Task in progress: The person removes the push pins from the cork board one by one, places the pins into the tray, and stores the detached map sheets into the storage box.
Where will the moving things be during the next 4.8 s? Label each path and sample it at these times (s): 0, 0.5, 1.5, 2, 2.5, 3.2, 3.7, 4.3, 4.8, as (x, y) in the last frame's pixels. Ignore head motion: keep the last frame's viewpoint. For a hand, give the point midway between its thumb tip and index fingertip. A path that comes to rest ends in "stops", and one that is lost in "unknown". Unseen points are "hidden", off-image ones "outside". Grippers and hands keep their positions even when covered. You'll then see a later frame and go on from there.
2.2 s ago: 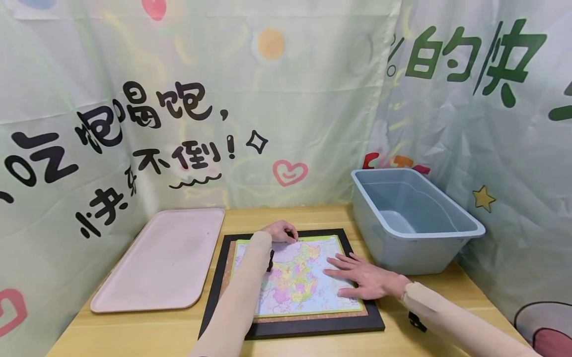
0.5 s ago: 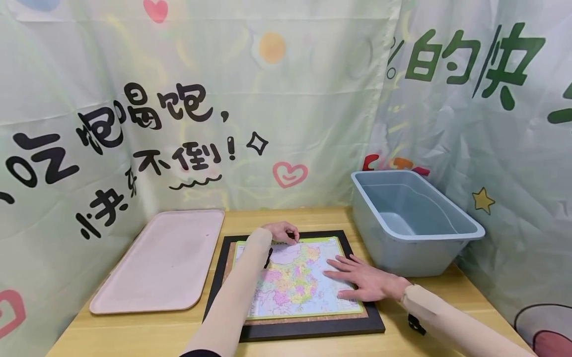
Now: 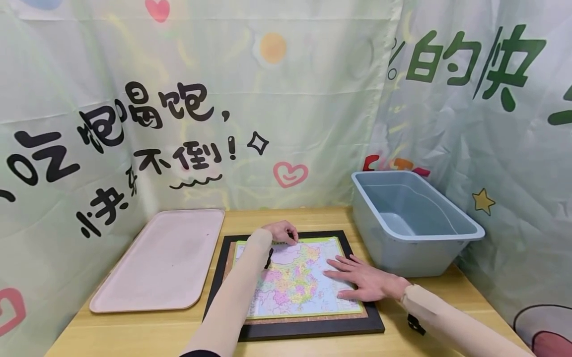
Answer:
small push pin: (296, 241) (296, 241) (295, 242) (295, 241) (293, 240) (281, 231) (273, 227) (249, 225) (227, 232)
left hand: (301, 245) (301, 244) (301, 245) (300, 245) (299, 243) (286, 234) (278, 229) (254, 226) (231, 233)

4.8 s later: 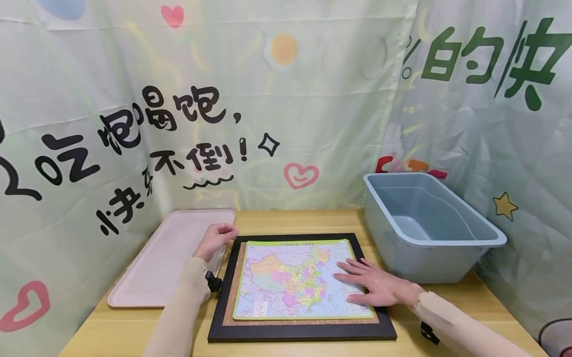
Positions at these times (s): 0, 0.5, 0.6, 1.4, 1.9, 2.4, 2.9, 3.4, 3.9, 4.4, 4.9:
colorful map sheet with green border: (300, 278) (300, 278) (300, 278) (300, 278) (300, 278) (300, 278) (300, 278) (301, 278) (301, 277) (299, 273) (294, 265)
small push pin: (237, 232) (216, 245) (213, 247) stops
left hand: (241, 233) (218, 247) (216, 248) (212, 250) (219, 247) (243, 255) (249, 261) (250, 263) (250, 257) (249, 251) (244, 248)

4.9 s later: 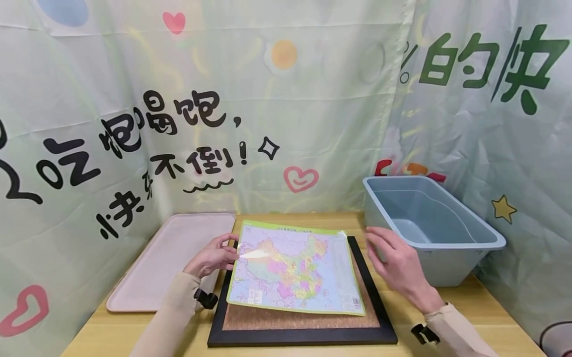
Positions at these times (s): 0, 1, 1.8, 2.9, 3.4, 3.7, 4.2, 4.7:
colorful map sheet with green border: (294, 268) (299, 219) (325, 201) (361, 200) (368, 202) (377, 203) (382, 206) (388, 210)
left hand: (244, 251) (246, 227) (272, 212) (307, 192) (318, 185) (332, 184) (351, 178) (371, 185)
right hand: (371, 242) (409, 239) (412, 242) (413, 243) (417, 246) stops

